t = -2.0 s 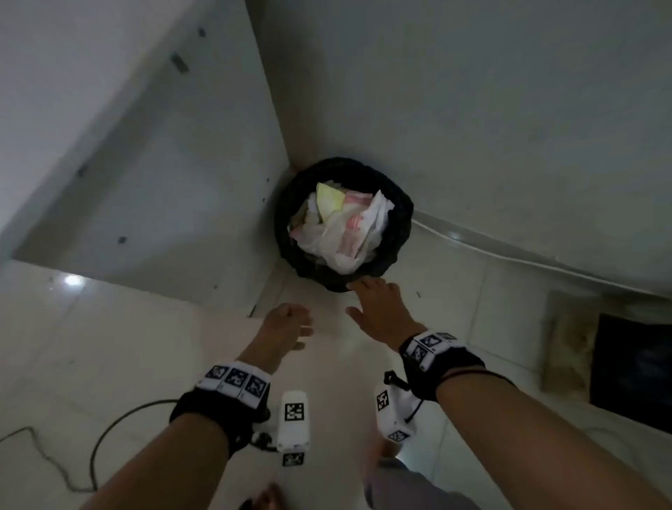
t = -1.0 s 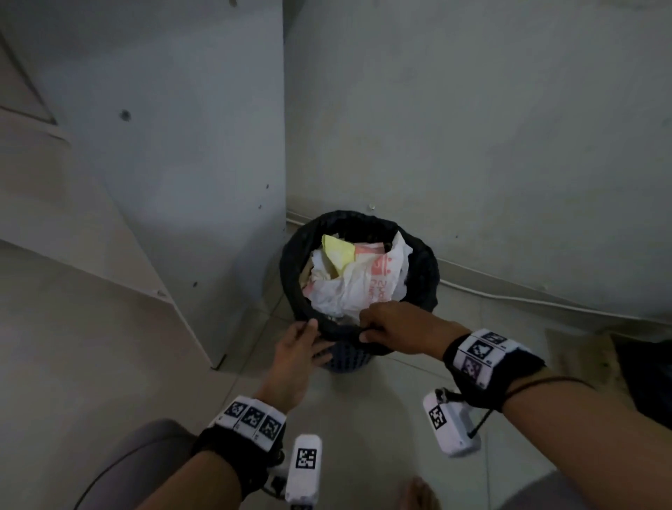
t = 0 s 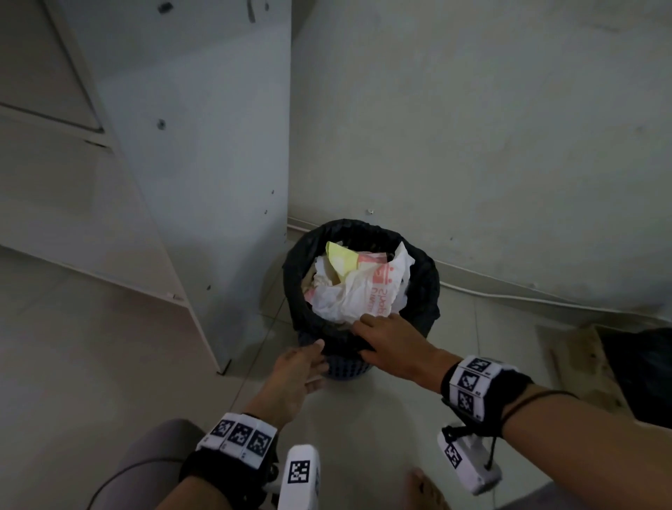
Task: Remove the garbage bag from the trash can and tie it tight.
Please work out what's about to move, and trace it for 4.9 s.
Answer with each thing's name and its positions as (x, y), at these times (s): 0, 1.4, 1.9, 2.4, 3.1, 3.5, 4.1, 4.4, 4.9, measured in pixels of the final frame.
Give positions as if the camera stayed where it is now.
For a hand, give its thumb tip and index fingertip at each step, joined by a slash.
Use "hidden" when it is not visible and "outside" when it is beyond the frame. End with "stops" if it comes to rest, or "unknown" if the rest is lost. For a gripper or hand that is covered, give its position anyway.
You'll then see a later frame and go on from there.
black garbage bag with red drawstring: (361, 287) (363, 293) (361, 294) (365, 297) (366, 292) (369, 306) (373, 304) (374, 311) (373, 303)
blue perforated plastic trash can: (346, 364) (335, 373) (328, 356) stops
left hand: (323, 343)/(327, 348) (313, 343)/(320, 347) (300, 317)/(312, 318) (306, 305)/(306, 308) (284, 251)/(296, 265) (295, 253)/(296, 258) (307, 229)/(304, 231) (315, 220)/(316, 224) (340, 198)/(337, 210)
right hand: (365, 355)/(361, 338) (343, 369)/(326, 340) (337, 355)/(333, 335) (356, 326)/(343, 302) (305, 295)/(310, 289) (326, 265)/(317, 270) (340, 227)/(337, 231) (353, 223)/(354, 227) (384, 242)/(385, 242)

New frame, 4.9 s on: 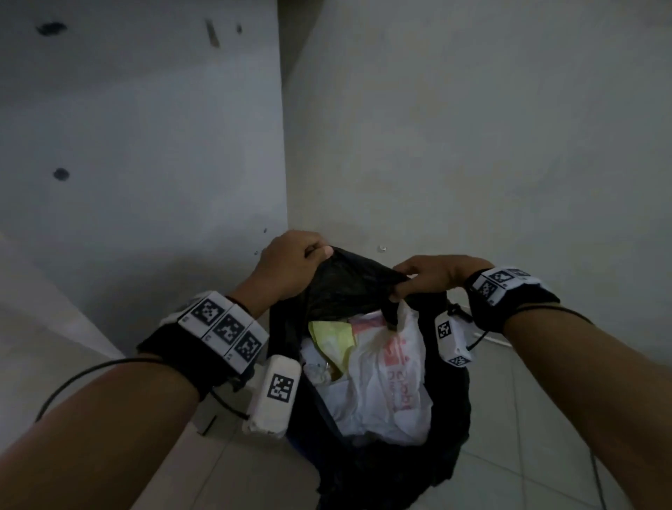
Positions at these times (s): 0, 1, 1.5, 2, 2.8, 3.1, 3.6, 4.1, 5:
black garbage bag with red drawstring: (373, 373) (364, 379) (370, 379) (363, 382) (342, 354) (342, 359) (337, 373) (343, 365) (383, 400)
left hand: (329, 246)/(326, 260) (404, 262)/(403, 275) (416, 266)/(420, 268) (392, 275)/(400, 273) (453, 407)/(433, 366) (379, 445)/(381, 436) (396, 458)/(415, 431) (558, 341)/(555, 323) (466, 343)/(453, 338)
right hand: (387, 297)/(391, 294) (459, 328)/(463, 335) (482, 385)/(491, 384) (474, 386)/(461, 401) (477, 341)/(491, 359) (472, 353)/(484, 328) (457, 471)/(444, 447) (582, 297)/(563, 315) (537, 357)/(533, 356)

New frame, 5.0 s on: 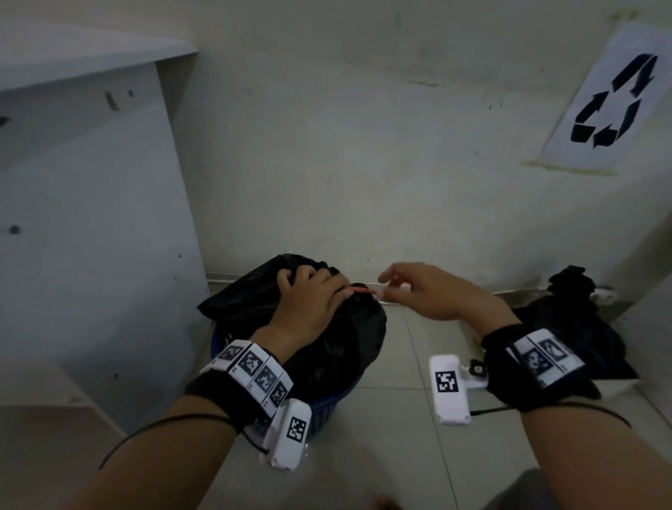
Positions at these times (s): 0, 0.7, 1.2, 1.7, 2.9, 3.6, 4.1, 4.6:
black garbage bag with red drawstring: (310, 342) (304, 351) (294, 345) (286, 330) (298, 336) (293, 330) (292, 323) (286, 331)
left hand: (350, 289)/(345, 290) (331, 328)/(334, 299) (232, 309)/(227, 314) (216, 284)/(214, 266) (258, 256)/(265, 261) (253, 198)/(264, 207) (261, 180)/(272, 183) (177, 153)/(183, 154)
right hand: (386, 282)/(386, 283) (323, 291)/(342, 295) (323, 295)/(328, 292) (329, 258)/(327, 252) (281, 236)/(277, 243) (263, 220)/(260, 217) (246, 211)/(246, 220) (273, 280)/(272, 278)

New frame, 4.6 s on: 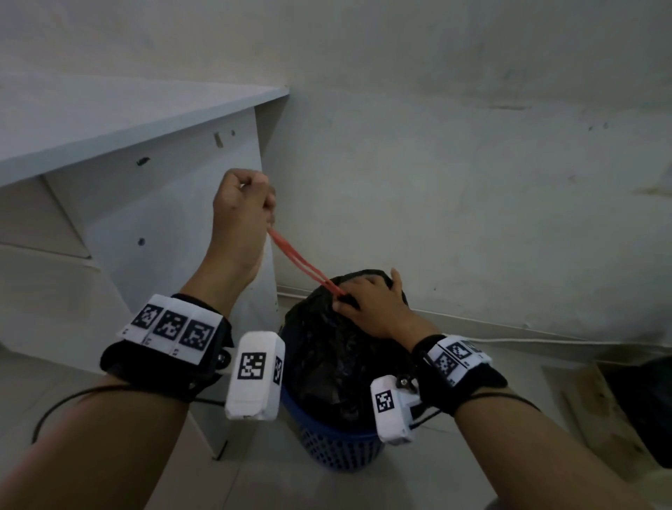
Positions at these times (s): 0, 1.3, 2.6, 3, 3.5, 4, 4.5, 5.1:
black garbage bag with red drawstring: (341, 352) (369, 350) (352, 357) (351, 366) (352, 366) (351, 354) (354, 348) (363, 358)
left hand: (261, 183)/(266, 184) (333, 279)/(342, 285) (325, 286)/(338, 301) (336, 291)/(335, 316) (338, 294)/(340, 308) (332, 277)/(332, 288) (338, 300)/(323, 293) (382, 328)/(359, 296)
right hand: (334, 301)/(334, 298) (400, 308)/(413, 317) (338, 303)/(335, 260) (344, 294)/(330, 291) (345, 295)/(345, 287) (336, 291)/(341, 284) (384, 275)/(390, 278) (352, 290)/(366, 282)

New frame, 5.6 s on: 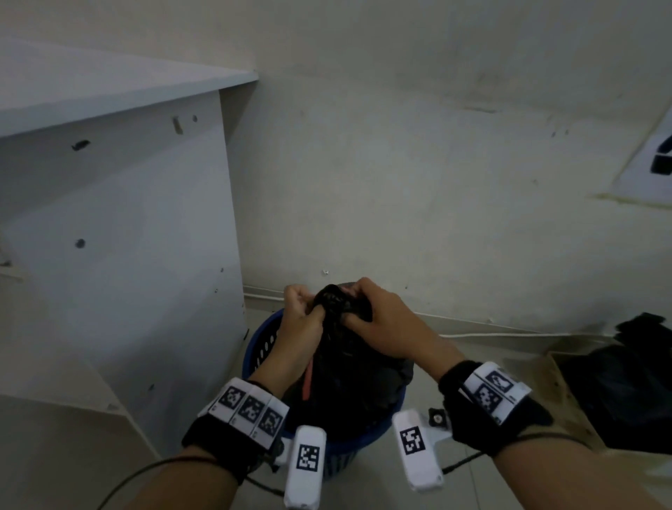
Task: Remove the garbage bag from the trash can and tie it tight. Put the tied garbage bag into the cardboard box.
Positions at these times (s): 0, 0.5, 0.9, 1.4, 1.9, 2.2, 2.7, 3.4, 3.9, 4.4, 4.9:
black garbage bag with red drawstring: (352, 366) (345, 378) (345, 376) (317, 358) (300, 310) (300, 292) (347, 192) hidden hidden hidden hidden
blue perforated plastic trash can: (336, 442) (336, 442) (336, 442) (300, 447) (290, 363) (292, 354) (274, 250) (274, 250) (274, 250) (274, 250) hidden
left hand: (321, 305)/(320, 296) (325, 318)/(337, 305) (327, 326)/(330, 319) (311, 424)/(272, 368) (289, 353)/(245, 318) (286, 345)/(241, 314) (246, 420)/(219, 431) unknown
right hand: (341, 318)/(348, 302) (341, 354)/(331, 310) (314, 348)/(318, 310) (312, 315)/(321, 302) (298, 267)/(306, 252) (302, 223)/(309, 213) (349, 90)/(355, 87) unknown

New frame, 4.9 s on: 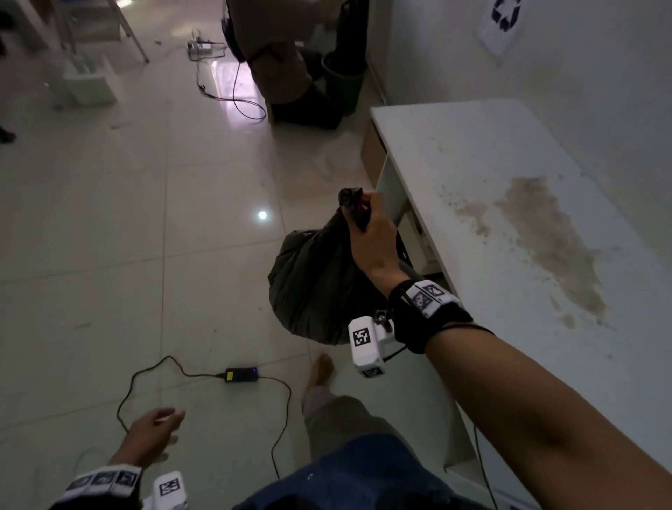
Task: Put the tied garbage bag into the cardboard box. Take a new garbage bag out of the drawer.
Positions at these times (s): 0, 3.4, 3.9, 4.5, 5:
black garbage bag with red drawstring: (320, 282) (391, 142) (398, 146) stops
right hand: (346, 210)/(356, 200) (405, 126)/(410, 133) (394, 68)/(398, 78) (371, 81)/(384, 93) (369, 160)/(385, 176)

